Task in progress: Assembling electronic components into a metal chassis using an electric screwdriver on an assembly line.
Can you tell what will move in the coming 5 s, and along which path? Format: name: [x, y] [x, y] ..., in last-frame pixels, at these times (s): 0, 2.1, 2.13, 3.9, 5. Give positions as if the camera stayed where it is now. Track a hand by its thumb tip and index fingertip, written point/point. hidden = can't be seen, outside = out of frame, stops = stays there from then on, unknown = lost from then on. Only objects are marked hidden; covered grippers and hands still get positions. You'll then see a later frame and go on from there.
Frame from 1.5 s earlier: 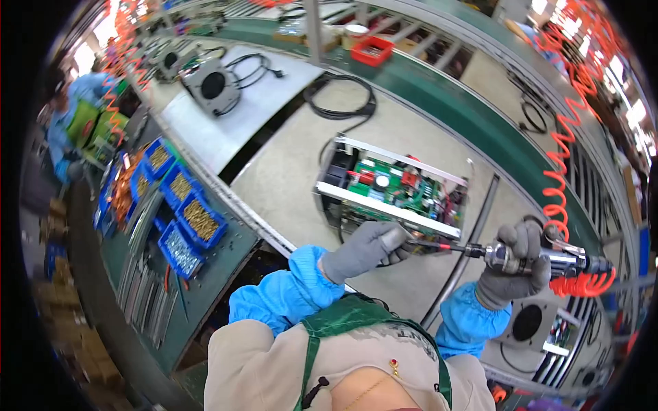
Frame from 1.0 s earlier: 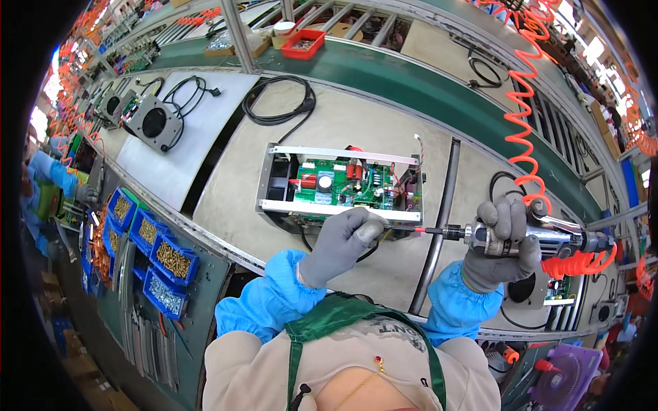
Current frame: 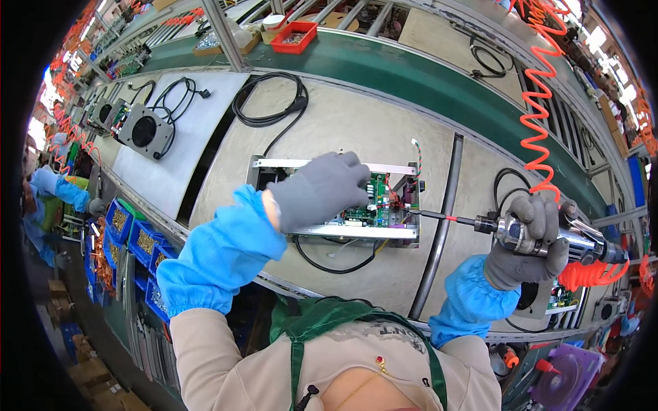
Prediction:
silver and black power screwdriver: [547, 241] [505, 94] [504, 93] [548, 207] [539, 289]
left hand: [345, 197]/[361, 195] [407, 175]/[401, 169] [408, 175]/[402, 169] [212, 283]/[209, 284] [371, 252]/[376, 214]
right hand: [564, 249]/[575, 206] [458, 103]/[451, 73] [457, 104]/[449, 73] [576, 216]/[598, 155] [544, 293]/[573, 223]

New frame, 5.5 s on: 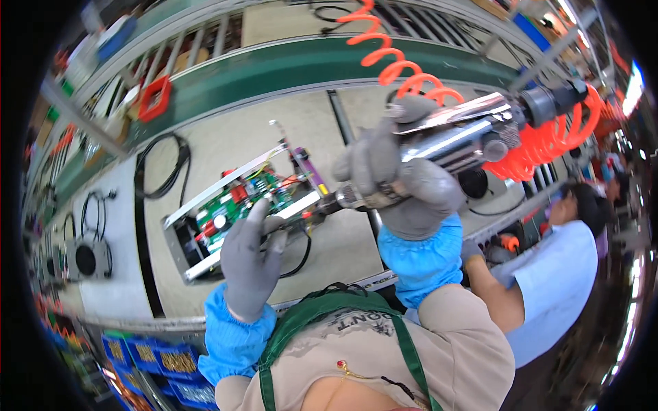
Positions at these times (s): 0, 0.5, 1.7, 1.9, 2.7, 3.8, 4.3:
silver and black power screwdriver: [437, 152] [446, 183] [513, 193] [514, 190] [505, 183] [311, 167] [321, 162]
left hand: [280, 235]/[267, 201] [289, 221]/[295, 188] [314, 239]/[303, 221] [324, 241]/[314, 222] [312, 242]/[317, 234] [307, 227]/[308, 217] [301, 214]/[293, 200]
right hand: [410, 173]/[389, 92] [458, 200]/[447, 114] [529, 207]/[533, 151] [532, 200]/[532, 137] [505, 191]/[502, 121] [333, 214]/[315, 187] [333, 212]/[312, 188]

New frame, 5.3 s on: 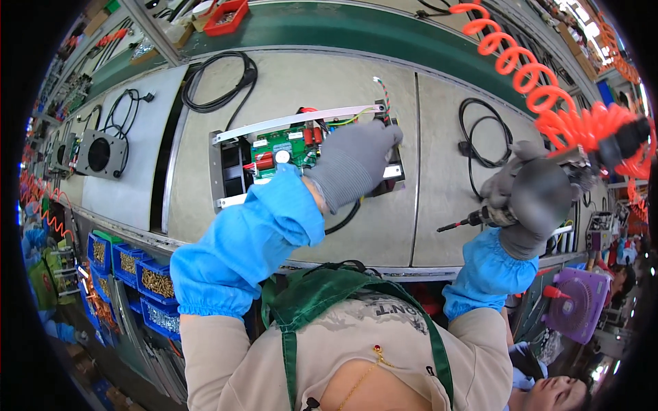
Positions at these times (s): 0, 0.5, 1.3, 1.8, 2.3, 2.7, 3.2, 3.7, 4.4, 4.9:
silver and black power screwdriver: [550, 183] [561, 190] [523, 165] [508, 139] [523, 167] [532, 192] [525, 179] [529, 170] [521, 168] [519, 154]
left hand: [386, 153]/[385, 144] [386, 164]/[397, 160] [390, 164]/[394, 160] [394, 161]/[394, 156] [395, 159]/[397, 154] [389, 164]/[385, 132] [389, 182]/[384, 131] [391, 171]/[387, 129] stops
right hand: [520, 204]/[514, 144] [567, 196]/[579, 132] [482, 178]/[493, 85] [467, 128]/[472, 54] [490, 166]/[506, 88] [504, 188]/[530, 113] [489, 170]/[511, 98] [503, 160]/[524, 82] [485, 160]/[509, 93] [462, 154]/[483, 95]

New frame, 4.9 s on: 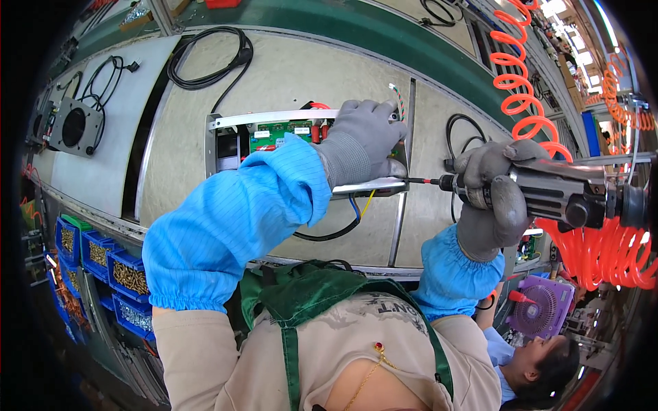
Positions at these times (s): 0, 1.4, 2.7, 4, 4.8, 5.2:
silver and black power screwdriver: [537, 192] [540, 175] [477, 183] [346, 116] [233, 52] [255, 54]
left hand: [396, 173]/[394, 137] [244, 200]/[227, 174] [188, 238]/[186, 225] [191, 160]/[212, 156] [165, 126]/[207, 139] [172, 123]/[207, 139]
right hand: [491, 183]/[515, 135] [539, 171]/[532, 125] [565, 219]/[598, 163] [458, 154]/outside [215, 20]/outside [255, 7]/outside

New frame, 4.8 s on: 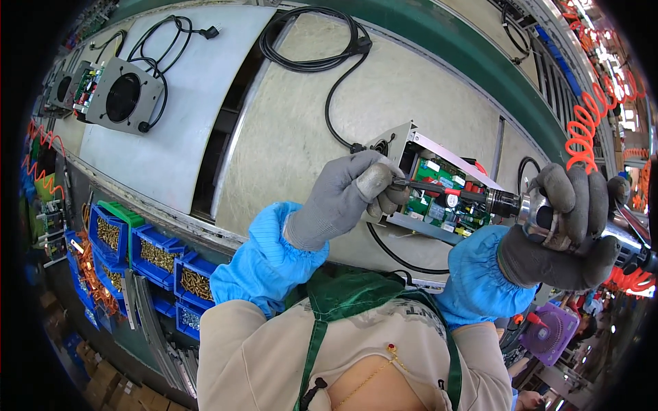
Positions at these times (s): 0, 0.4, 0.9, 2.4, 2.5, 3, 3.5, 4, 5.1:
silver and black power screwdriver: [571, 218] [568, 213] [604, 269] [588, 165] [583, 158] [583, 139] [543, 29] [525, 21] [573, 135]
open metal chassis with green circuit board and purple front panel: [442, 191] [442, 191] [442, 191] [376, 207] [377, 206] [381, 205] stops
left hand: [387, 170]/[397, 179] [392, 167]/[399, 180] [381, 231]/[376, 179] [399, 150]/[390, 113] [399, 149]/[392, 112] [401, 144]/[394, 113] [402, 140]/[395, 113] [360, 169]/[348, 135] [268, 266]/[269, 257]
right hand: [607, 264]/[624, 186] [606, 243]/[614, 172] [621, 302]/[637, 279] [588, 163]/[595, 105] [581, 155]/[585, 95] [541, 121]/[551, 68] [494, 24]/outside [481, 19]/outside [615, 133]/[597, 77]

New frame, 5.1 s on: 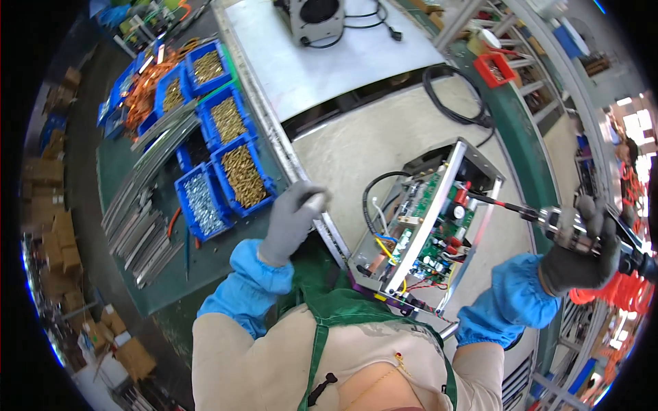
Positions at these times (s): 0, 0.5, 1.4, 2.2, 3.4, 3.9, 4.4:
silver and black power screwdriver: [586, 238] [588, 228] [584, 219] [588, 176] [564, 110] [584, 137] [619, 317]
left hand: [321, 201]/[325, 197] [432, 177]/[443, 174] [441, 171]/[449, 172] [455, 157]/[463, 152] [456, 159]/[461, 154] [343, 229]/[347, 219] [354, 278]/[363, 271]
right hand: [613, 241]/[614, 205] [609, 235]/[621, 191] [610, 227]/[622, 185] [577, 173]/[591, 125] [531, 100]/[534, 74] [583, 124]/[580, 99] unknown

